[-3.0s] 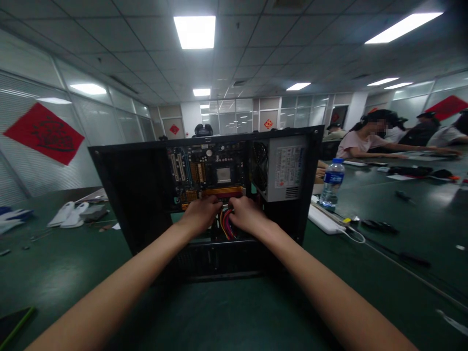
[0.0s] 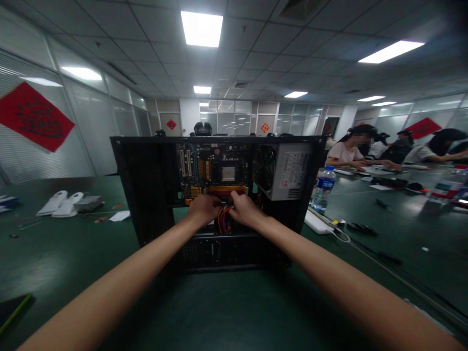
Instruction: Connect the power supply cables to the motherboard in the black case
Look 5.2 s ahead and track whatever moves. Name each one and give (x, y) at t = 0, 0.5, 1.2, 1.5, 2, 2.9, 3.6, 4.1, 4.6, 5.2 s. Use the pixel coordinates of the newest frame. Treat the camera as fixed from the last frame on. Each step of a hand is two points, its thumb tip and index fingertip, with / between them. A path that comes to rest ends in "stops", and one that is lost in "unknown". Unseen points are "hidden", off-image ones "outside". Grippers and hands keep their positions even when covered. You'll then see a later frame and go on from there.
left hand: (220, 207)/(222, 203) (222, 205)/(223, 203) (223, 204)/(223, 203) (222, 204)/(222, 203) (222, 205)/(223, 204) (222, 204)/(222, 203) (226, 211)/(226, 212) (235, 220)/(227, 229) (229, 209)/(231, 203) (226, 201)/(225, 186)
right hand: (231, 208)/(230, 202) (230, 209)/(230, 203) (232, 209)/(229, 203) (233, 210)/(229, 204) (232, 212)/(228, 204) (237, 206)/(235, 208) (228, 224)/(232, 228) (232, 229)/(233, 236) (231, 195)/(235, 203) (230, 197)/(230, 196)

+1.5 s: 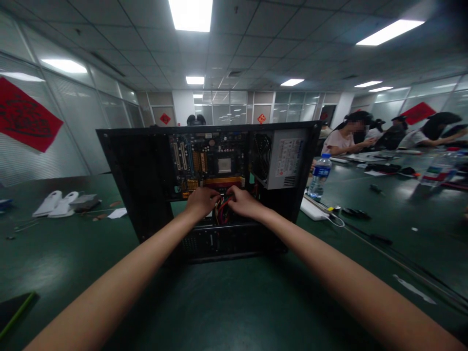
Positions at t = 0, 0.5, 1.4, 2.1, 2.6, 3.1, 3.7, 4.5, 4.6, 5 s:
left hand: (219, 196)/(220, 195) (219, 197)/(221, 196) (219, 196)/(220, 195) (223, 203)/(223, 204) (232, 211)/(225, 220) (226, 201)/(228, 194) (223, 193)/(221, 178) (225, 202)/(228, 189) (226, 202)/(228, 188) (224, 196)/(229, 189)
right hand: (230, 201)/(226, 195) (230, 203)/(226, 196) (235, 197)/(232, 200) (226, 215)/(230, 218) (230, 220)/(231, 226) (228, 186)/(232, 194) (226, 188)/(226, 187) (219, 193)/(227, 202) (221, 192)/(230, 202) (227, 184)/(234, 194)

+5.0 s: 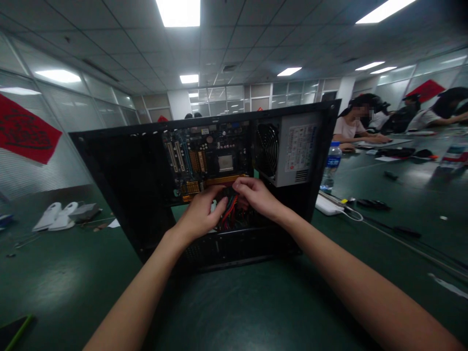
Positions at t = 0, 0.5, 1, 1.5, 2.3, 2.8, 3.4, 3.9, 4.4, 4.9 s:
multicolored power supply cable bundle with connector: (232, 207) (231, 214) (232, 207) (232, 205) (220, 213) (232, 205) (227, 206) (225, 207) (224, 211) (227, 211)
left hand: (226, 198)/(231, 189) (226, 203)/(226, 198) (225, 200)/(225, 191) (226, 199)/(225, 190) (217, 189)/(214, 183) (209, 205)/(218, 203) (207, 200)/(211, 200) (225, 195)/(225, 191) (223, 197)/(212, 195) (222, 200)/(223, 197)
right hand: (229, 185)/(238, 195) (222, 200)/(226, 201) (221, 214)/(221, 212) (220, 212)/(223, 214) (227, 202)/(215, 199) (238, 189)/(231, 187) (236, 195)/(232, 193) (234, 198)/(232, 197) (236, 200)/(234, 199) (237, 201)/(235, 199)

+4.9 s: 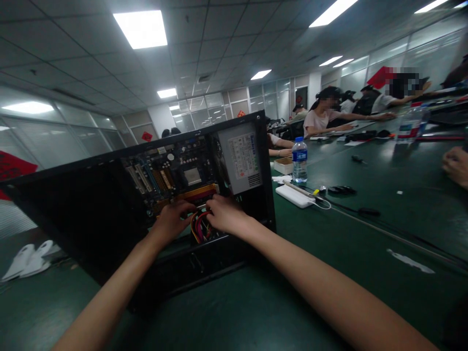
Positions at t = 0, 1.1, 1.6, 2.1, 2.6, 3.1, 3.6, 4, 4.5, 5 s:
right hand: (209, 213)/(209, 211) (209, 217)/(209, 214) (208, 219)/(209, 216) (213, 216)/(209, 215) (208, 213)/(205, 212) (206, 213)/(205, 212) (208, 213)/(205, 212) (206, 209)/(205, 208) (211, 210)/(207, 211) (215, 207)/(209, 210)

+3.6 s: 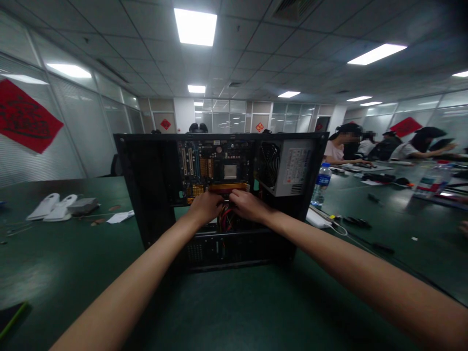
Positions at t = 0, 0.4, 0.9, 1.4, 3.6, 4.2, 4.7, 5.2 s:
smartphone in a green case: (10, 319) (10, 319) (10, 319) (10, 319) hidden hidden outside outside
right hand: (233, 206)/(230, 204) (232, 202)/(230, 201) (237, 204)/(232, 204) (242, 202)/(233, 204) (237, 206)/(233, 206) stops

